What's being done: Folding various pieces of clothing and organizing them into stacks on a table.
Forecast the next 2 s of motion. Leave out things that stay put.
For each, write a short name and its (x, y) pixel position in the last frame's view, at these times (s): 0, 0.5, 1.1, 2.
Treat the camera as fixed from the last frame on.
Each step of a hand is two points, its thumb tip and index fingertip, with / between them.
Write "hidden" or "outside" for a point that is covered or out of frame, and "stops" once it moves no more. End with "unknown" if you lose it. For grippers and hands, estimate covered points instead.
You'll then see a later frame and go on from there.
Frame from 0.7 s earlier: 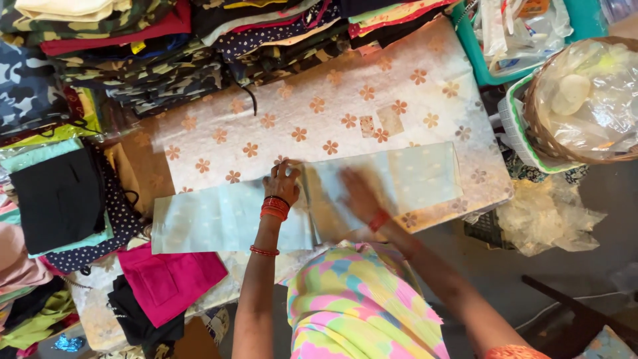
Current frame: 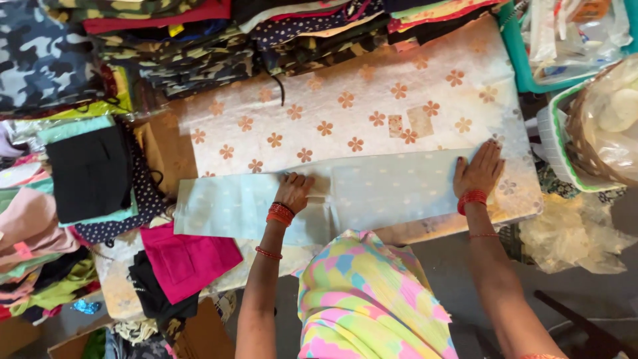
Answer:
left hand: (306, 194)/(310, 182) (302, 195)/(307, 186) (315, 207)/(301, 195) (313, 197)/(302, 186)
right hand: (462, 157)/(490, 140) (462, 155)/(491, 138) (298, 186)/(280, 177) (350, 220)/(336, 199)

